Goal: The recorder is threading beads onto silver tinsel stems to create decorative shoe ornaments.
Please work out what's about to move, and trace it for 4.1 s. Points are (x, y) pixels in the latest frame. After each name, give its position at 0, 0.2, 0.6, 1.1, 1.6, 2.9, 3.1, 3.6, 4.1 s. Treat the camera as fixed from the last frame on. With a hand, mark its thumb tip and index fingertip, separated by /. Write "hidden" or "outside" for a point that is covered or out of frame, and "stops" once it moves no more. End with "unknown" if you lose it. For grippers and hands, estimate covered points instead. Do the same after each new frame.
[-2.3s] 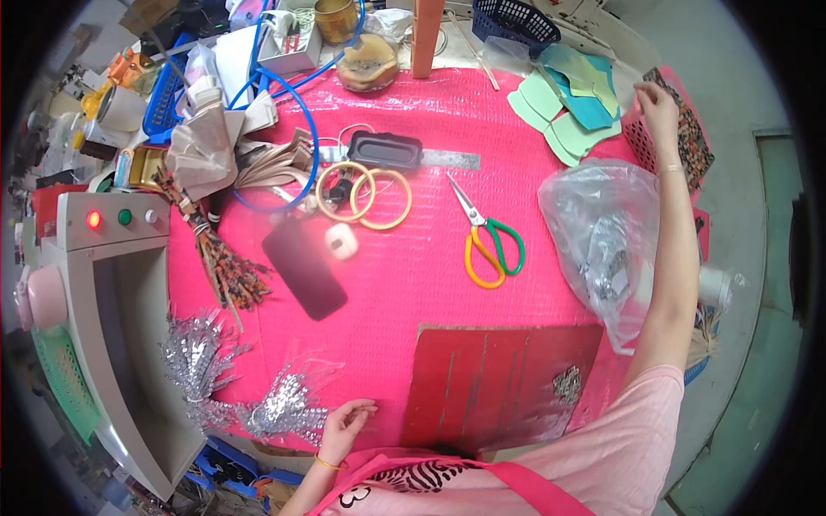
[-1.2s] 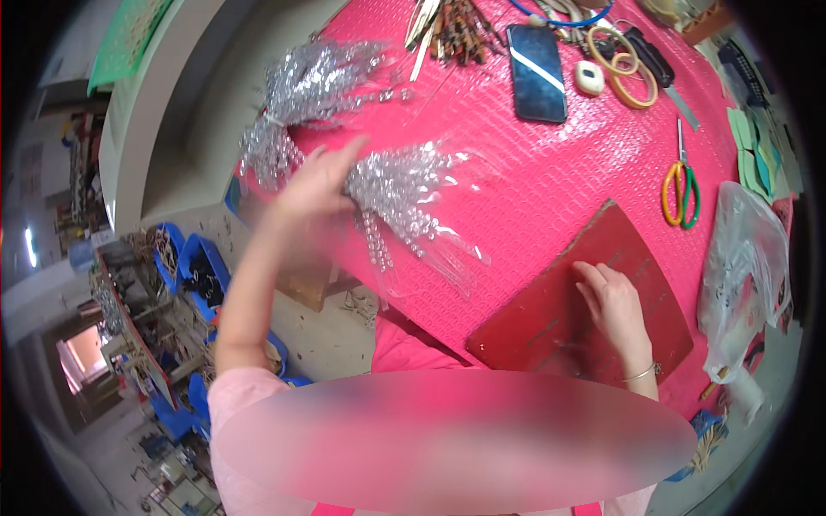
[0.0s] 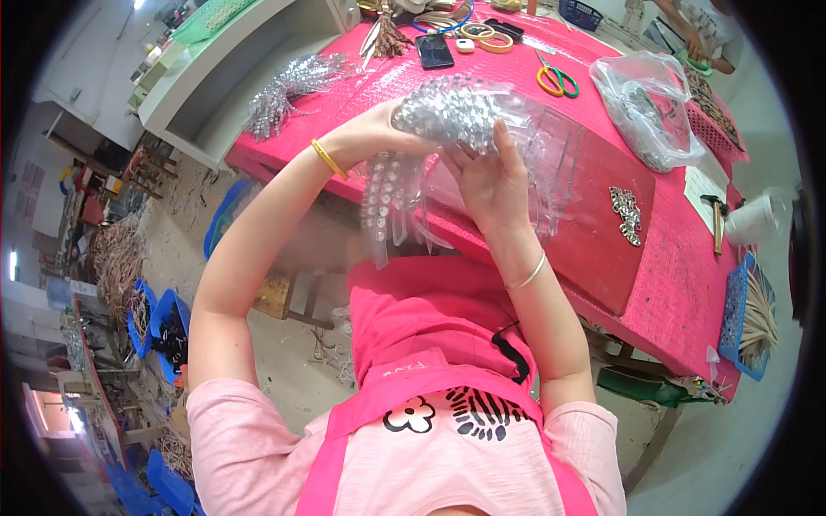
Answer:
bundle of clear rhinestone straps: (445, 123) (463, 135) (456, 171) (456, 170) (450, 180) (452, 172) (455, 173) (458, 170) (464, 158)
left hand: (432, 149)/(441, 116) (428, 166)/(446, 115) (442, 181)/(435, 141) (444, 174)/(421, 155) (442, 203)/(446, 161) (437, 231)/(451, 223) (458, 223)/(469, 209) (513, 217)/(517, 211) (505, 210)/(513, 205)
right hand: (496, 122)/(468, 116) (560, 121)/(534, 110) (606, 182)/(609, 171) (558, 205)/(555, 200) (432, 146)/(442, 152) (542, 209)/(544, 207) (552, 225)/(560, 234) (634, 254)/(633, 258) (635, 250)/(639, 244)

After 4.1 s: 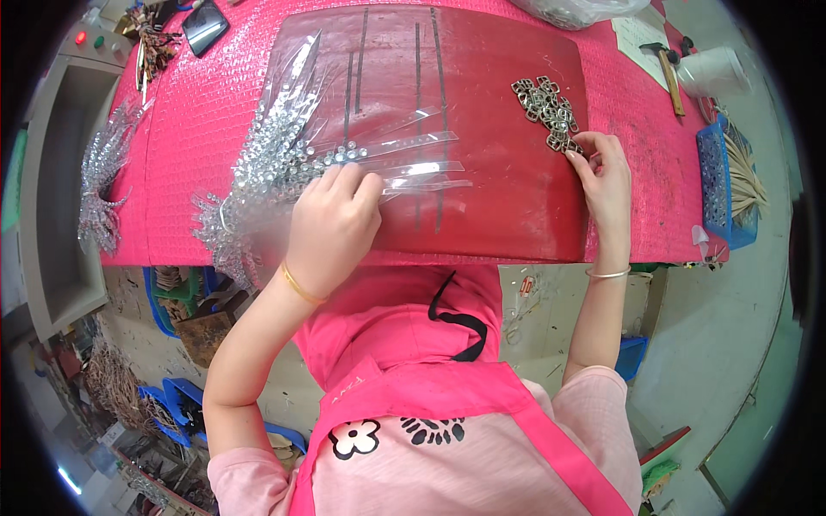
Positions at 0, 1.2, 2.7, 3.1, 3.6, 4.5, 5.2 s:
bundle of clear rhinestone straps: (274, 168) (276, 173) (269, 189) (270, 191) (268, 192) (263, 193) (273, 186)
small silver metal buckle: (569, 147) (478, 199) (386, 235) (387, 238) (391, 244) (401, 237) (397, 223)
left hand: (367, 197)/(373, 188) (451, 196)/(456, 199) (380, 246)/(392, 241) (378, 248)/(390, 241) (376, 252)/(393, 251) (379, 247)/(389, 226) (387, 230)/(386, 217)
right hand: (578, 152)/(581, 142) (488, 194)/(479, 175) (398, 245)/(379, 223) (399, 248)/(387, 224) (405, 242)/(396, 231) (408, 239)/(400, 234) (409, 222)/(410, 235)

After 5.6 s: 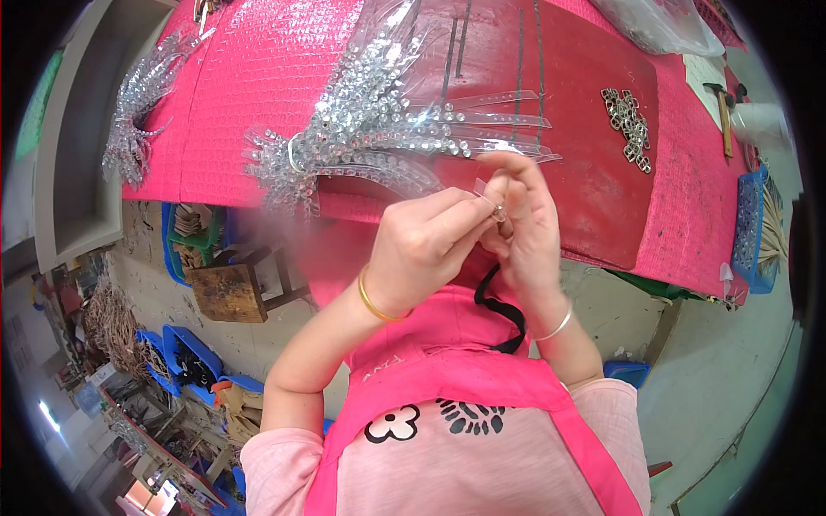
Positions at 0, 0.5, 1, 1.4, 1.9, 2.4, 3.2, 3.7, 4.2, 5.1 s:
small silver metal buckle: (498, 213) (509, 147) hidden hidden hidden hidden hidden hidden hidden hidden
small silver metal buckle: hidden hidden hidden (646, 168) (593, 190) (585, 187) (535, 200) (504, 207) (474, 205) (472, 213)
left hand: (479, 213)/(487, 201) (485, 163)/(484, 157) (452, 273)/(449, 257) (491, 236)/(495, 228) (431, 219)/(455, 207) (488, 224)/(495, 208) (521, 200)/(523, 200) (482, 200)/(493, 166) (466, 215)/(472, 211) (455, 220)/(464, 221)
right hand: (503, 186)/(484, 185) (510, 217)/(518, 210) (520, 217)/(522, 227) (644, 174)/(641, 177) (596, 194)/(604, 189) (589, 193)/(594, 188) (545, 199)/(535, 182) (514, 206)/(511, 190) (481, 219)/(476, 189) (482, 218)/(476, 206)

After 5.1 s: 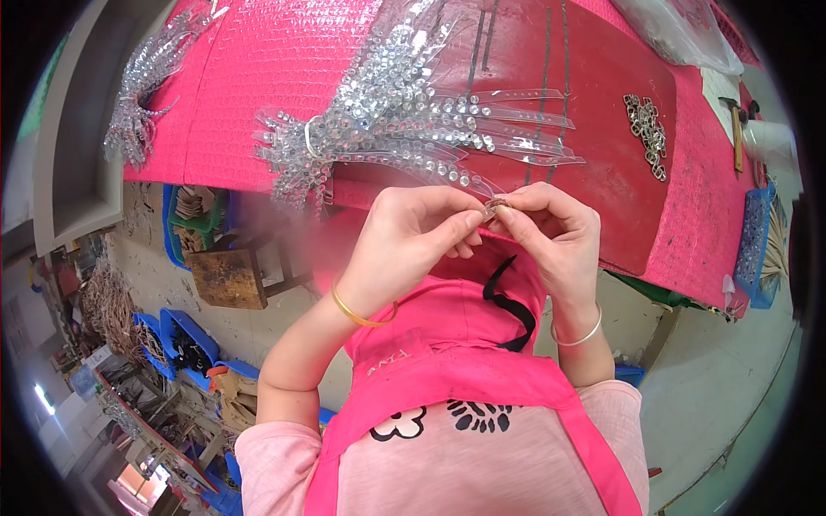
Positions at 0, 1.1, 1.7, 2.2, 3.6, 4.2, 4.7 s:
bundle of clear rhinestone straps: (377, 119) (380, 115) (382, 116) (379, 118) (399, 97) (388, 98) (383, 99)
small silver metal buckle: (493, 209) (504, 189) (501, 235) (525, 214) stops
small silver metal buckle: hidden hidden hidden hidden (648, 175) (634, 184) (600, 183)
left hand: (477, 215)/(484, 216) (485, 197)/(488, 186) (484, 244)/(487, 231) (469, 249)/(482, 220) (539, 188)/(544, 179) (552, 172)/(551, 171) (551, 168)/(554, 168)
right hand: (503, 215)/(498, 202) (525, 197)/(521, 200) (519, 208)/(521, 211) (530, 167)/(538, 155) (647, 185)/(653, 177) (637, 187)/(636, 175) (603, 186)/(597, 161)

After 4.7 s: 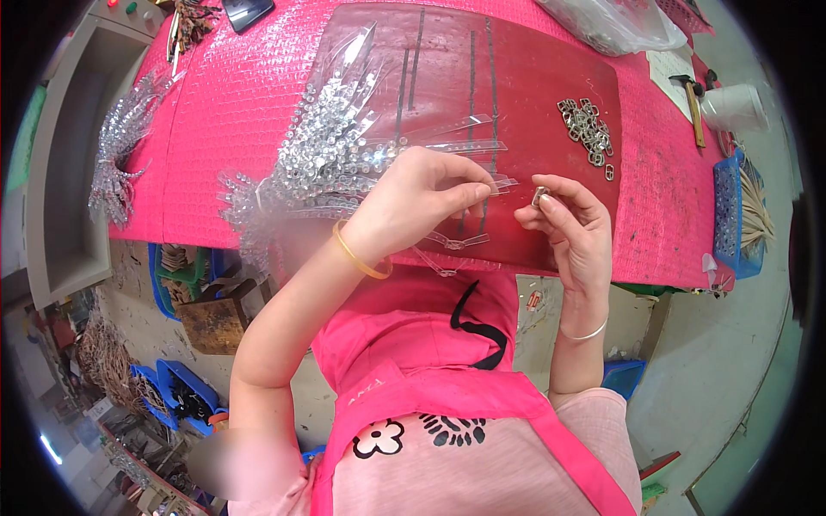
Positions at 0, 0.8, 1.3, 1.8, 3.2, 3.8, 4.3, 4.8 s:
bundle of clear rhinestone straps: (318, 157) (319, 160) (317, 163) (319, 173) (309, 176) (309, 175) (310, 177) (303, 178)
small silver metal buckle: (539, 197) (497, 200) (458, 210) (437, 228) (428, 241) (422, 234) (417, 238) (413, 247)
left hand: (483, 194)/(489, 192) (478, 211)/(475, 204) (445, 229)/(440, 221) (420, 244)/(432, 237) (394, 256)/(394, 240) (399, 252)/(404, 240) (394, 258)/(411, 246) (381, 260)/(396, 245)
right hand: (543, 200)/(534, 176) (504, 194)/(498, 179) (461, 214)/(459, 200) (445, 223)/(444, 215) (423, 252)/(429, 241) (430, 232)/(429, 223) (424, 240)/(424, 229) (423, 245)/(424, 234)

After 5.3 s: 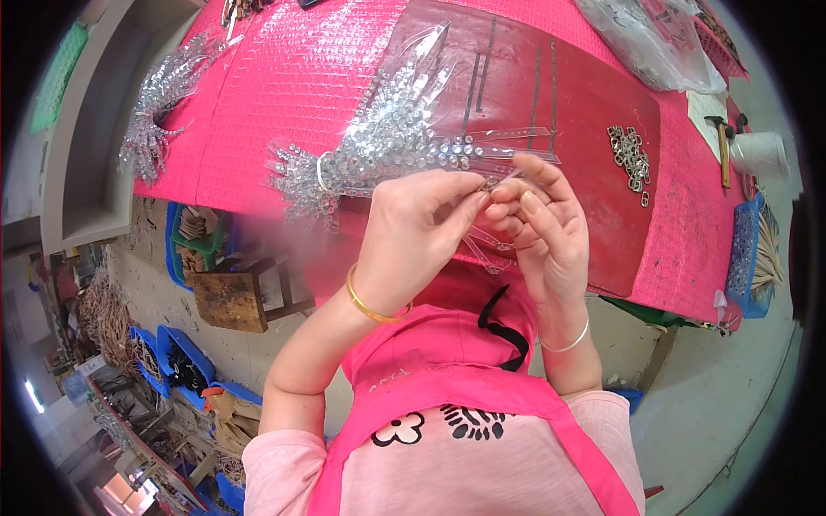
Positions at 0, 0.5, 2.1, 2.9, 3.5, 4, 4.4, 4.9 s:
small silver metal buckle: (489, 187) (498, 205) (509, 222) (509, 222) (509, 222) (509, 222) hidden hidden
small silver metal buckle: hidden hidden (641, 193) (567, 182) (550, 195) (502, 211) (497, 213) (489, 218)
left hand: (481, 204)/(479, 191) (481, 212)/(485, 196) (486, 172)/(495, 156) (543, 182)/(546, 189) (517, 203)/(514, 204) (489, 223)/(496, 225) (487, 230)/(499, 225) (477, 233)/(482, 227)
right hand: (530, 173)/(518, 172) (513, 198)/(510, 210) (646, 196)/(649, 193) (574, 177)/(564, 168) (547, 194)/(545, 189) (508, 216)/(509, 196) (510, 213)/(508, 205) (498, 226)/(500, 212)

